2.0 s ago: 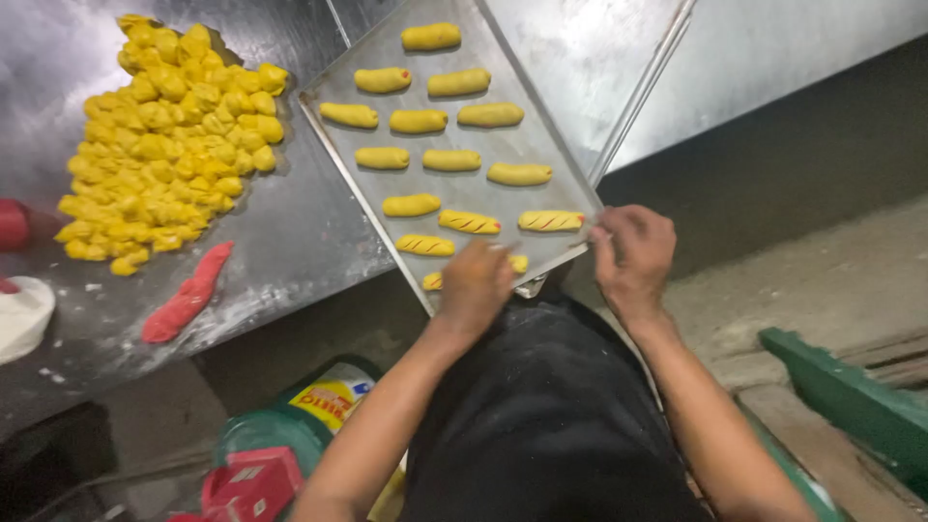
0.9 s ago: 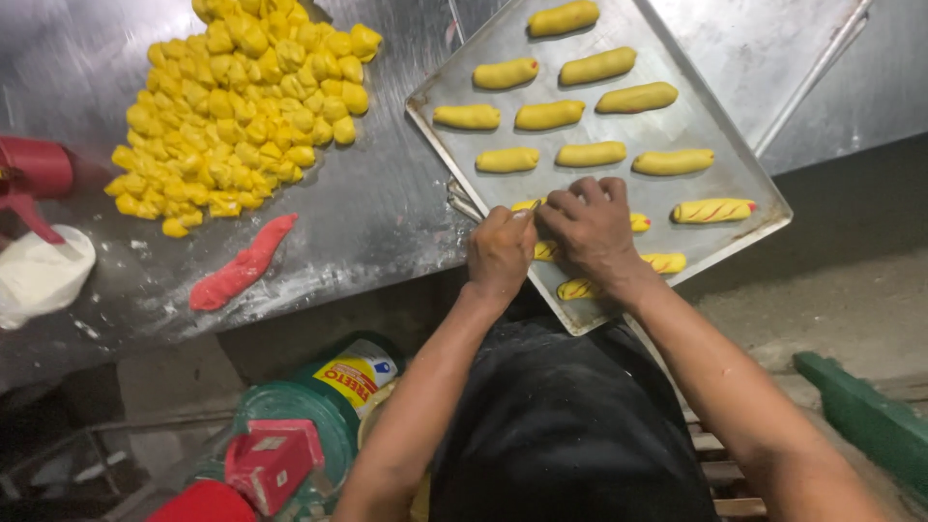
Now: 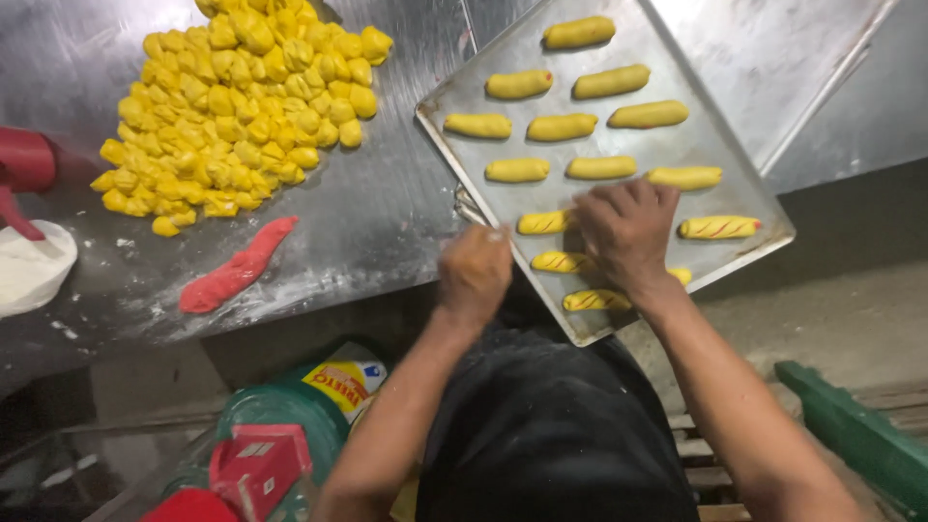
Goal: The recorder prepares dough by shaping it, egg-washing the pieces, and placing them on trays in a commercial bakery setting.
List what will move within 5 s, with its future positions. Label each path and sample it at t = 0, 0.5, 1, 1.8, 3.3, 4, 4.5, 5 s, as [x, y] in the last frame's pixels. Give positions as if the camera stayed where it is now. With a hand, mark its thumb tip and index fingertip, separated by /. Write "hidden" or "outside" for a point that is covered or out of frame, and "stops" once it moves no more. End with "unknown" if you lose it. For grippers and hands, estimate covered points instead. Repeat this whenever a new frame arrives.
small razor blade: [496, 232] [502, 194] [531, 183] [477, 143] [509, 146] hidden hidden [560, 156]
left hand: [507, 235]/[502, 243] [504, 201]/[508, 194] [534, 194]/[536, 192] [477, 157]/[478, 155] [510, 159]/[515, 152] [545, 134]/[547, 125] [550, 132]/[553, 128] [556, 171]/[555, 174]
right hand: [580, 211]/[579, 200] [555, 183]/[552, 176] [555, 190]/[556, 175] [518, 148]/[518, 138] [554, 129]/[561, 126] [592, 109]/[594, 104] [588, 119]/[591, 113] [575, 164]/[584, 155]

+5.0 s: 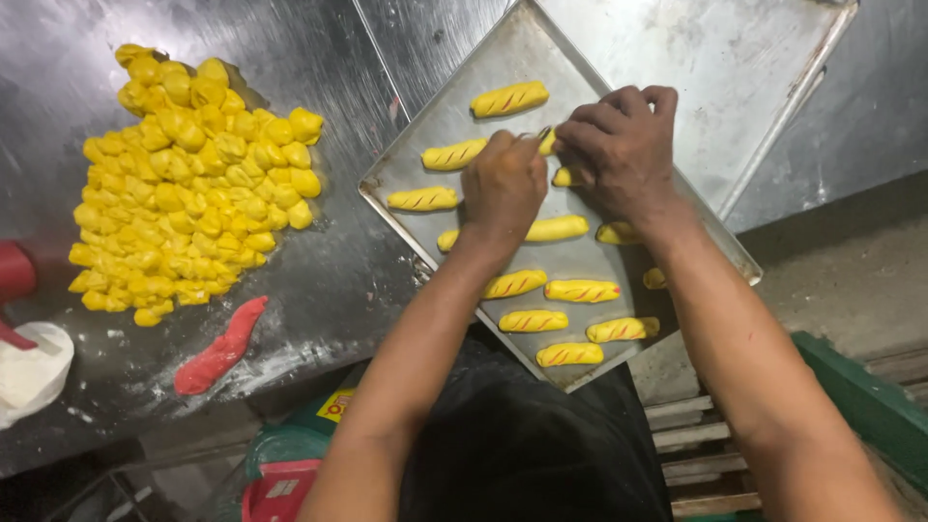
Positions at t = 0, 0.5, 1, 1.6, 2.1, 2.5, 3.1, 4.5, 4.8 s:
small razor blade: [541, 135] [556, 144] [571, 153] [572, 159] [478, 190] [507, 174] [548, 151] [544, 228] [625, 206]
left hand: [535, 151]/[533, 155] [539, 178]/[544, 168] [565, 171]/[567, 167] [575, 176]/[575, 168] [487, 197]/[489, 188] [520, 174]/[520, 170] [544, 171]/[544, 168] [544, 244]/[544, 242] [612, 228]/[613, 222]
right hand: [557, 146]/[566, 137] [576, 151]/[584, 140] [588, 170]/[589, 154] [601, 156]/[615, 146] [560, 174]/[562, 168] [560, 167]/[558, 158] [560, 165]/[568, 160] [651, 207]/[663, 200] [634, 231]/[644, 216]

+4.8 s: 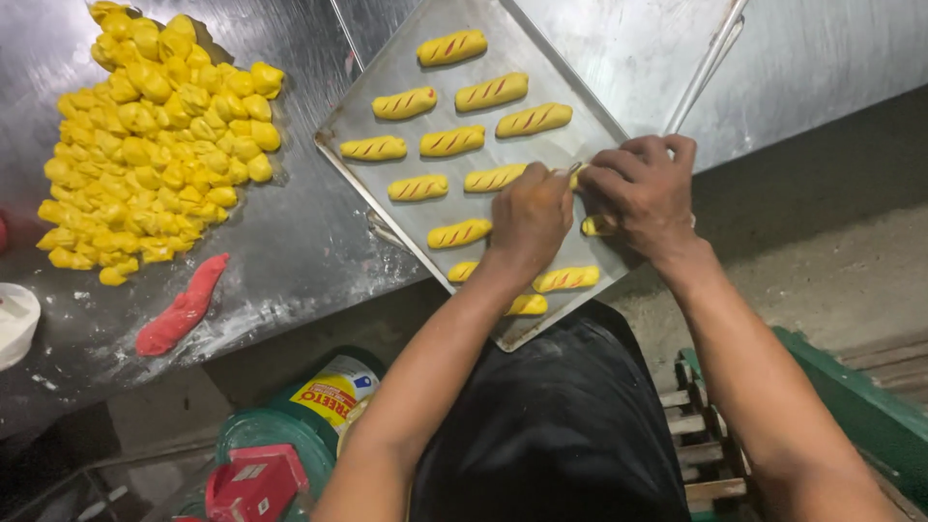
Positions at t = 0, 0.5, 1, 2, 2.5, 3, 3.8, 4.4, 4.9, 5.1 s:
metal baking tray of yellow dough rolls: [493, 165] [493, 165] [497, 161] [346, 202] [162, 225] stops
small razor blade: [571, 170] [551, 196] [477, 191] [331, 181] [201, 251] [58, 231] outside stops
red plastic dipper cup: outside outside outside outside outside outside outside [12, 182] [186, 139] [243, 132]
yellow-handled pastry brush: outside outside outside outside outside outside outside [74, 168] [315, 145] [335, 134]
left hand: [562, 190]/[562, 185] [554, 215]/[553, 206] [466, 273]/[465, 260] [333, 191]/[333, 187] [204, 255]/[209, 249] [58, 236]/[57, 236] outside outside [51, 228]/[81, 230] [66, 231]/[101, 229]
right hand: [583, 191]/[588, 174] [591, 188]/[595, 177] [658, 179]/[669, 175] [554, 318]/[569, 306] [373, 316]/[374, 289] [321, 267]/[321, 245] [165, 310]/[167, 292] outside/[1, 210] [21, 187]/[46, 185] [52, 165]/[75, 150]

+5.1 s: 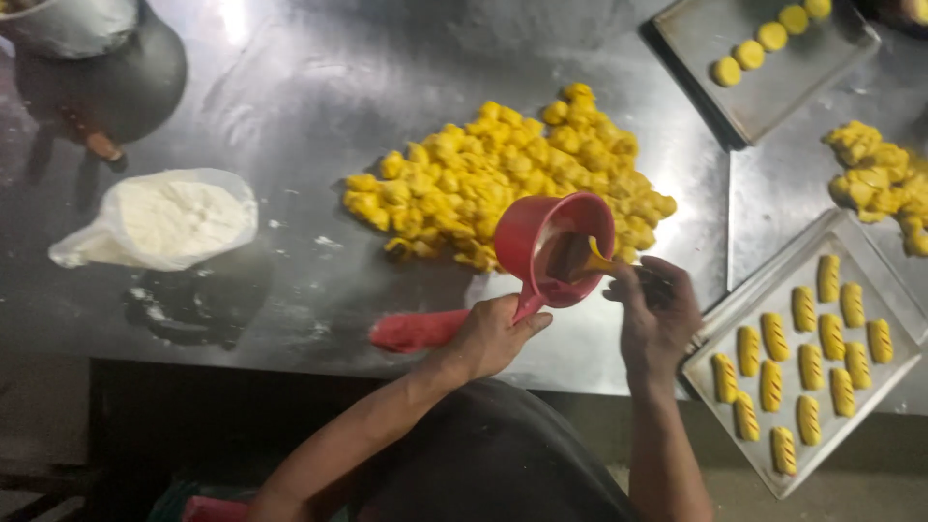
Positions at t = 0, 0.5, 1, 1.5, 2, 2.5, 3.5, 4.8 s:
red plastic dipper cup: [557, 246] [608, 270] [637, 326] [703, 326] [731, 291] [577, 274] [520, 286] [553, 225]
yellow-handled pastry brush: [597, 261] [705, 281] [722, 355] [804, 337] [878, 288] [716, 279] outside outside
left hand: [549, 319]/[534, 318] [593, 334]/[568, 357] [622, 400]/[590, 420] [701, 395]/[681, 413] [742, 367]/[720, 359] [614, 360]/[620, 372] [557, 362]/[565, 373] [563, 308]/[567, 324]
right hand: [624, 270]/[639, 262] [686, 283]/[703, 270] [716, 352]/[715, 338] [789, 335]/[786, 327] [869, 291]/[890, 281] [722, 278]/[715, 276] outside outside

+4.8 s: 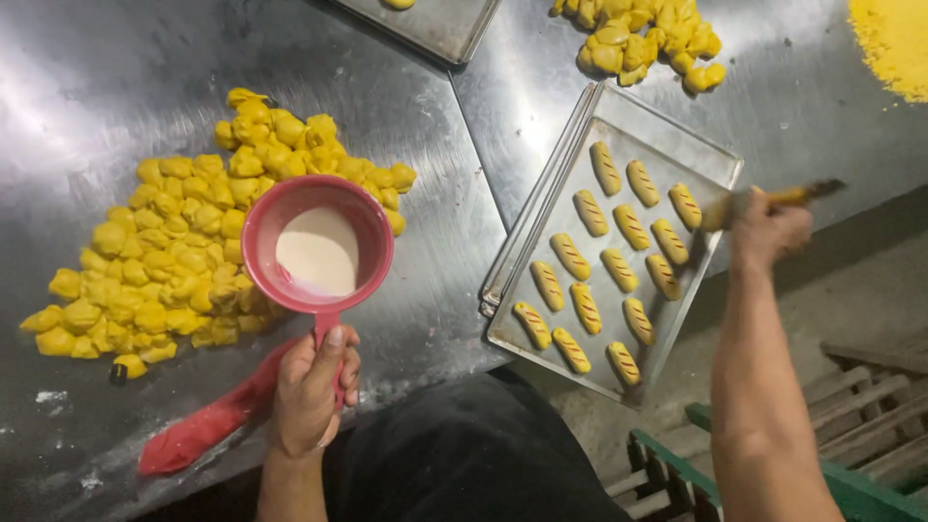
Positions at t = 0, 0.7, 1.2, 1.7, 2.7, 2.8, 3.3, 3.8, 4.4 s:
red plastic dipper cup: [318, 244] [362, 237] [352, 235] [337, 223] [340, 221] [348, 217] [398, 237] [384, 305] [43, 320]
yellow-handled pastry brush: [761, 202] [664, 182] [633, 203] [611, 237] [569, 274] [543, 273] [617, 286] [481, 319] [117, 328]
left hand: [333, 332]/[354, 342] [361, 322]/[376, 336] [360, 322]/[376, 335] [347, 309]/[365, 321] [352, 312]/[367, 322] [355, 308]/[370, 320] [396, 322]/[407, 336] [384, 378]/[398, 396] [154, 369]/[186, 375]
right hand: [756, 195]/[778, 202] [654, 179]/[667, 181] [629, 205]/[638, 202] [602, 240]/[612, 237] [568, 281]/[578, 275] [542, 278]/[555, 271] [606, 287]/[623, 280] [467, 331]/[487, 307] [346, 411]/[323, 362]

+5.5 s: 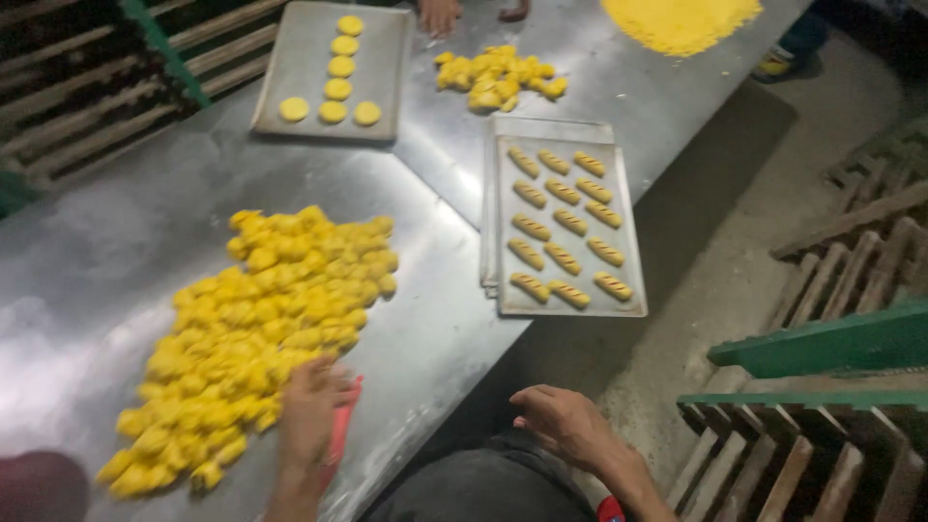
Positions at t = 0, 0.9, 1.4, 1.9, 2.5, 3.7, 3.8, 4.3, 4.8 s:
metal baking tray of yellow dough rolls: [567, 222] hidden hidden [916, 345] outside hidden hidden hidden hidden
right hand: [518, 424]/[516, 404] outside/[723, 521] outside outside/[781, 511] outside [644, 333]/[639, 328] [604, 304]/[601, 299] [544, 290]/[553, 270] [546, 286]/[553, 273]

